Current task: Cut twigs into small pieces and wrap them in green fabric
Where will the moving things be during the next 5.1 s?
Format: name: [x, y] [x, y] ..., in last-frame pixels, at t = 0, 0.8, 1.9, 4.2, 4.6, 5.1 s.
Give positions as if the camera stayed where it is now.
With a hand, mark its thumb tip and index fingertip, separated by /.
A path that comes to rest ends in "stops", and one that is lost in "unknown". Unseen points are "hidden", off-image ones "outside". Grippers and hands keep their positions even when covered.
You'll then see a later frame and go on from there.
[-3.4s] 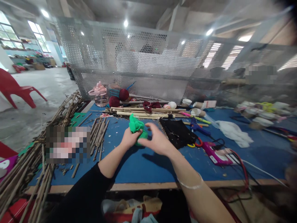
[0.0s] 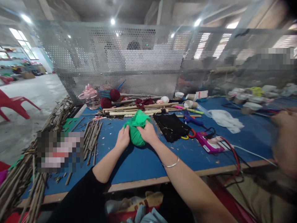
green fabric bundle: [137, 131] [138, 134] [131, 131] [139, 131] stops
right hand: [136, 125]/[135, 122] [134, 129]/[134, 125] [135, 129]/[134, 129] unknown

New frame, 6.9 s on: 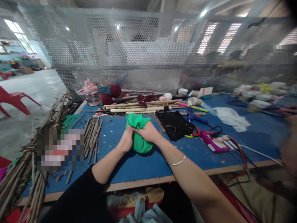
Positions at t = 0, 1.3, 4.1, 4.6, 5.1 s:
green fabric bundle: [140, 134] [135, 131] [145, 124] [145, 138] [146, 138]
right hand: [131, 129]/[127, 125] [139, 127]/[137, 126] [140, 116]/[135, 119] [134, 129]/[131, 128] [131, 127]/[128, 121]

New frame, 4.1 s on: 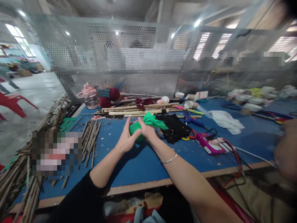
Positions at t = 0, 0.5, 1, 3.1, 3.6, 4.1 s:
green fabric bundle: [143, 127] [143, 141] [143, 141] [143, 130] [140, 131] [132, 129]
left hand: [139, 128]/[131, 115] [144, 133]/[145, 127] [143, 132]/[144, 126] [136, 131]/[128, 116] [141, 142]/[139, 125] [130, 127]/[132, 126]
right hand: [137, 119]/[133, 122] [133, 132]/[130, 131] [129, 130]/[126, 124] [142, 122]/[136, 123] [132, 127]/[129, 123] [142, 119]/[136, 117]

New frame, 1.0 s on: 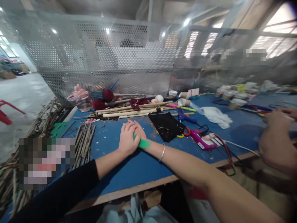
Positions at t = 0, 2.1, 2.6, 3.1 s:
green fabric bundle: [140, 142] [139, 131] [136, 132] [128, 131]
left hand: [139, 133]/[140, 127] [132, 133]/[122, 118] [137, 143]/[134, 126] [125, 129]/[127, 127]
right hand: [124, 131]/[122, 125] [137, 123]/[132, 124] [127, 128]/[125, 125] [137, 121]/[131, 118]

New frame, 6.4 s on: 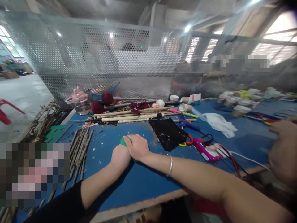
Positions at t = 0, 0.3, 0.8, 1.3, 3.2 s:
green fabric bundle: [127, 144] [133, 139] [126, 142] [126, 145] [123, 142]
left hand: [129, 149]/[130, 148] [130, 136]/[131, 137] [120, 139]/[124, 140] [121, 140]/[124, 142] [120, 140]/[125, 139]
right hand: [125, 138]/[125, 142] [126, 118]/[126, 121] [126, 155]/[126, 130] [126, 141]/[125, 138] [121, 164]/[118, 148]

